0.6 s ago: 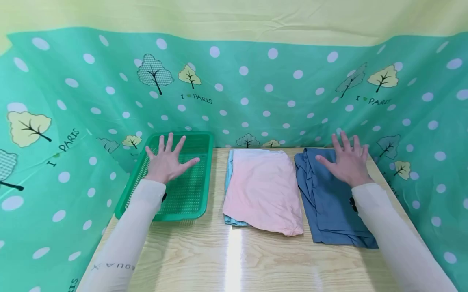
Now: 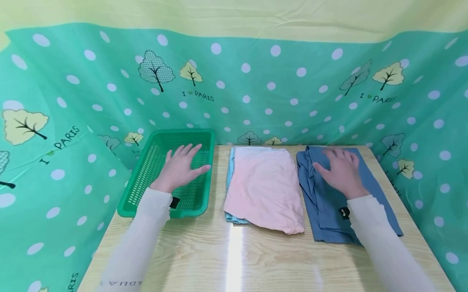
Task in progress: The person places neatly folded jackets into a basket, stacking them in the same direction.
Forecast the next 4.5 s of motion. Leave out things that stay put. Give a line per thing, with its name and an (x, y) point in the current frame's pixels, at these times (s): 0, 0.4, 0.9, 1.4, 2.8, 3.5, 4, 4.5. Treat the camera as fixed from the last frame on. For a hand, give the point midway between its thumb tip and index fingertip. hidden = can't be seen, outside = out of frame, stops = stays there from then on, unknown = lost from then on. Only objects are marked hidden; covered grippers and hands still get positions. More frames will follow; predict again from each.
left hand: (202, 156) (220, 167) (239, 189) (229, 187) (232, 181) (242, 181) stops
right hand: (317, 158) (307, 172) (299, 177) (298, 182) (291, 182) stops

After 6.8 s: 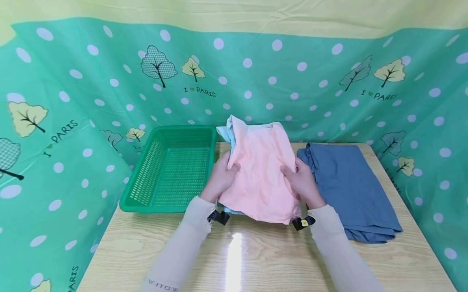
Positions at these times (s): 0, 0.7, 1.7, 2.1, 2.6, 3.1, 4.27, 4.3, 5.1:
stack of folded pink and light blue garments: (260, 169) (249, 164) (220, 160) (211, 158) (200, 155) (191, 153) (174, 159) (174, 159) (172, 164)
left hand: (236, 157) (225, 151) (194, 144) (186, 143) (175, 139) (164, 137) (147, 140) (147, 140) (143, 151)
right hand: (281, 162) (269, 156) (240, 154) (232, 152) (221, 149) (212, 147) (195, 155) (194, 155) (191, 159)

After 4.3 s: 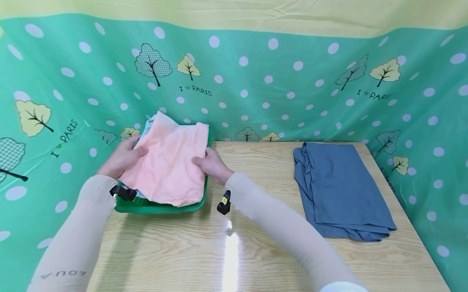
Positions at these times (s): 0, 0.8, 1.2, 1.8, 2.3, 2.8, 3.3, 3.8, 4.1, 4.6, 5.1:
left hand: (142, 140) (138, 151) (139, 152) (145, 156) (161, 154) (183, 146) (207, 152) (246, 176) (260, 181) (285, 182) (296, 178)
right hand: (190, 155) (186, 159) (183, 162) (182, 166) (197, 166) (237, 165) (291, 159) (325, 162) (346, 162) (365, 163) (368, 164)

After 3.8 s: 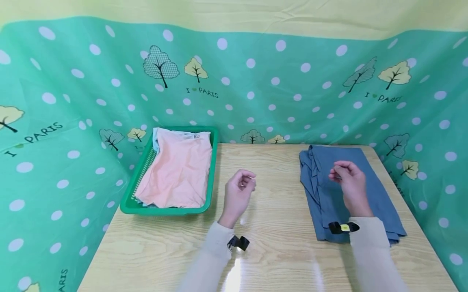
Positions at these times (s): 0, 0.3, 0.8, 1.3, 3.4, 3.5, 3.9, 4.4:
folded slate blue garment: (348, 191) (348, 191) (348, 191) (348, 191) (334, 190) (334, 190) (333, 188) (329, 185)
left hand: (253, 179) (267, 183) (292, 184) (304, 181) (307, 175) (307, 175) (309, 174) (301, 173)
right hand: (334, 165) (355, 166) (374, 166) (377, 167) (362, 182) (361, 182) (358, 173) (351, 166)

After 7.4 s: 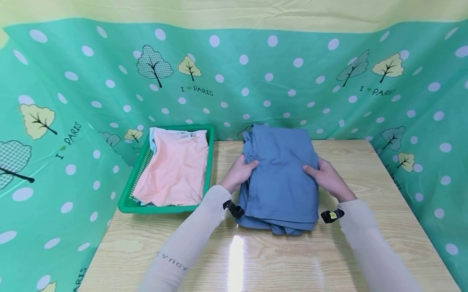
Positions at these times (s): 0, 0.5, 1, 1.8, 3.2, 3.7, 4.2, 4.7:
folded slate blue garment: (279, 175) (269, 174) (257, 171) (226, 167) (174, 158) (170, 158) (171, 161) hidden
left hand: (252, 157) (242, 155) (229, 152) (200, 145) (145, 133) (140, 135) (140, 142) unknown
right hand: (304, 160) (293, 158) (280, 154) (249, 151) (199, 145) (192, 147) (199, 150) unknown

